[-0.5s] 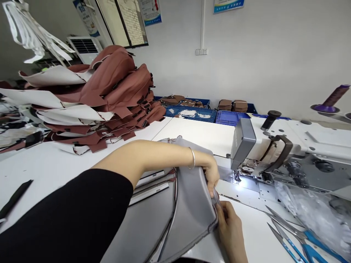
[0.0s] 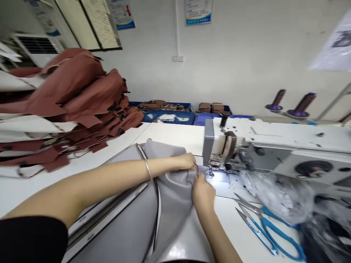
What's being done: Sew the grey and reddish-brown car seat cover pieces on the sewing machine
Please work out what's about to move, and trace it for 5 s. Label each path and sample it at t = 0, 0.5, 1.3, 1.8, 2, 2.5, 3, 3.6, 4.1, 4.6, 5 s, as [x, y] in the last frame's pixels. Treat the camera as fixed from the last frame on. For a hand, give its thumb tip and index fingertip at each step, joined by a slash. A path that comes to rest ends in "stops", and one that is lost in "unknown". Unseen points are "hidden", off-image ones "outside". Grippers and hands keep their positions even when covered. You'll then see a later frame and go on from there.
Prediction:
grey and reddish-brown car seat cover: [123, 208] [135, 184] [132, 185] [126, 192] [113, 204] [109, 208] [109, 207] [110, 207] [110, 206] [110, 205] [114, 205]
small white fabric label: hidden hidden hidden [280, 197] [209, 188] [194, 179] [203, 178] [188, 187] [189, 190] [186, 193] [192, 185]
left hand: [195, 170]/[196, 170] [200, 171]/[199, 169] [199, 177]/[198, 177] [198, 179]/[198, 178] [200, 186]/[201, 185] [205, 189]/[200, 189] [202, 189]/[204, 187] [199, 193]/[203, 185] [200, 195]/[202, 187] [199, 192]/[203, 185] [202, 188]/[203, 185]
right hand: [197, 176]/[196, 182] [299, 211]/[298, 204] [285, 191]/[288, 193] [283, 197]/[289, 195] [228, 191]/[231, 187] [206, 183]/[211, 184] [217, 178]/[223, 179] [201, 186]/[206, 191] [203, 193]/[207, 197] [195, 188]/[194, 193] [206, 206]/[199, 196]

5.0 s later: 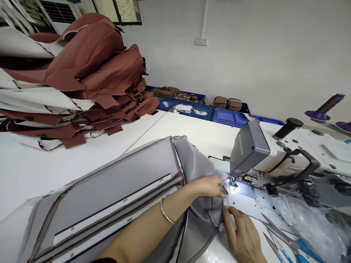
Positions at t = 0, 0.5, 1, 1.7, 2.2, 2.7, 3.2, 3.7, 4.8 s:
grey and reddish-brown car seat cover: [127, 202] [149, 189] [150, 188] [150, 189] [155, 181] [161, 232] [156, 228] [150, 231] [150, 227]
small white fabric label: [225, 205] [235, 195] [235, 194] [236, 194] [242, 208] [242, 208] [242, 208] [242, 197] [243, 206]
left hand: [225, 200]/[226, 196] [232, 180]/[233, 181] [233, 177]/[233, 175] [233, 174]/[234, 175] [184, 240]/[203, 221] outside [228, 206]/[225, 206] [228, 208]/[228, 203] [224, 191]/[233, 192]
right hand: [231, 225]/[222, 210] [239, 202]/[231, 191] [242, 202]/[232, 191] [244, 206]/[232, 190] [235, 219]/[227, 217] [239, 223]/[231, 216] [232, 225]/[224, 223] [247, 199]/[245, 198] [245, 208]/[244, 210]

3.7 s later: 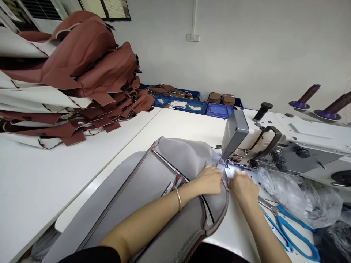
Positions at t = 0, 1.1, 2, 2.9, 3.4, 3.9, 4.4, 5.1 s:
grey and reddish-brown car seat cover: [154, 208] [153, 205] [157, 201] [159, 203] [161, 198] [159, 199] [160, 200] [162, 195]
left hand: [220, 184]/[220, 182] [216, 172]/[224, 173] [218, 168]/[225, 168] [223, 187]/[220, 187] [224, 178]/[223, 178] [225, 171]/[226, 173] [225, 178]/[221, 181] [225, 172]/[223, 174]
right hand: [236, 176]/[235, 177] [234, 184]/[234, 186] [229, 172]/[229, 177] [227, 178]/[224, 179] [229, 173]/[227, 173] [231, 176]/[228, 183] [229, 177]/[227, 176] [227, 176]/[226, 180]

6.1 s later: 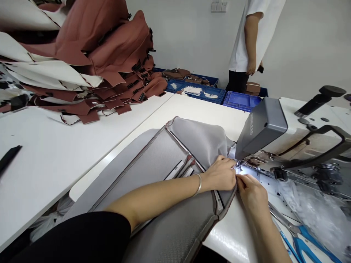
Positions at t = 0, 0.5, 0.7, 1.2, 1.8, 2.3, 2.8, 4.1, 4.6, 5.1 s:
grey and reddish-brown car seat cover: [162, 190] [165, 186] [165, 185] [171, 179] [174, 177] [174, 170] [200, 146] [185, 206] stops
left hand: [234, 177]/[233, 175] [233, 180]/[233, 180] [235, 182]/[233, 180] [237, 178]/[232, 180] [235, 172]/[233, 172] [238, 175]/[236, 175] [240, 199]/[237, 189] unknown
right hand: [238, 177]/[234, 178] [235, 198]/[229, 189] [238, 196]/[231, 187] [243, 192]/[236, 184] [244, 187]/[235, 177] [293, 230]/[284, 213] unknown

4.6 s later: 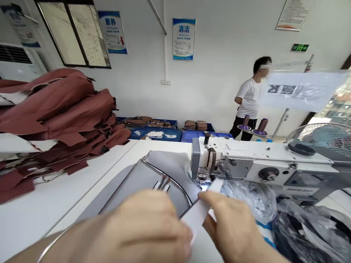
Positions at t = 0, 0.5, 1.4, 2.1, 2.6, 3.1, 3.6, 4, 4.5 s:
grey and reddish-brown car seat cover: [145, 191] [145, 191] [162, 186] [167, 185] [166, 186] [160, 193] [163, 196] [169, 186] [170, 180]
long white strip with black plastic edge: [197, 213] [201, 215] [197, 220] [198, 223] [200, 224] [201, 230] [200, 236] [200, 228] [202, 224]
left hand: [184, 251]/[183, 247] [195, 234]/[204, 220] [196, 212]/[199, 196] [198, 213]/[201, 196] [199, 211]/[202, 200] [197, 215]/[197, 204] [198, 225]/[198, 225] [201, 214]/[201, 214] [199, 202]/[201, 201]
right hand: [209, 209]/[199, 205] [211, 218]/[207, 212] [199, 220]/[194, 210] [198, 217]/[193, 205] [202, 210]/[194, 198] [204, 214]/[197, 206] [200, 233]/[191, 225] [201, 217]/[194, 211] [201, 209]/[195, 201]

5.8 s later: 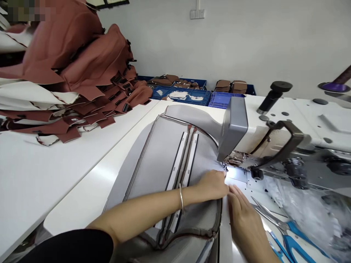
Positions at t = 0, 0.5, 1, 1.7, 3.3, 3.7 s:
grey and reddish-brown car seat cover: [173, 179] [164, 174] [161, 182] [174, 176] [181, 163] [182, 166]
long white strip with black plastic edge: [225, 230] [215, 242] [218, 235] [222, 208] [217, 206] [218, 209]
left hand: [223, 186]/[224, 183] [214, 206]/[218, 195] [201, 220]/[215, 198] [217, 218]/[225, 192] [220, 184]/[218, 185] [219, 180]/[219, 181]

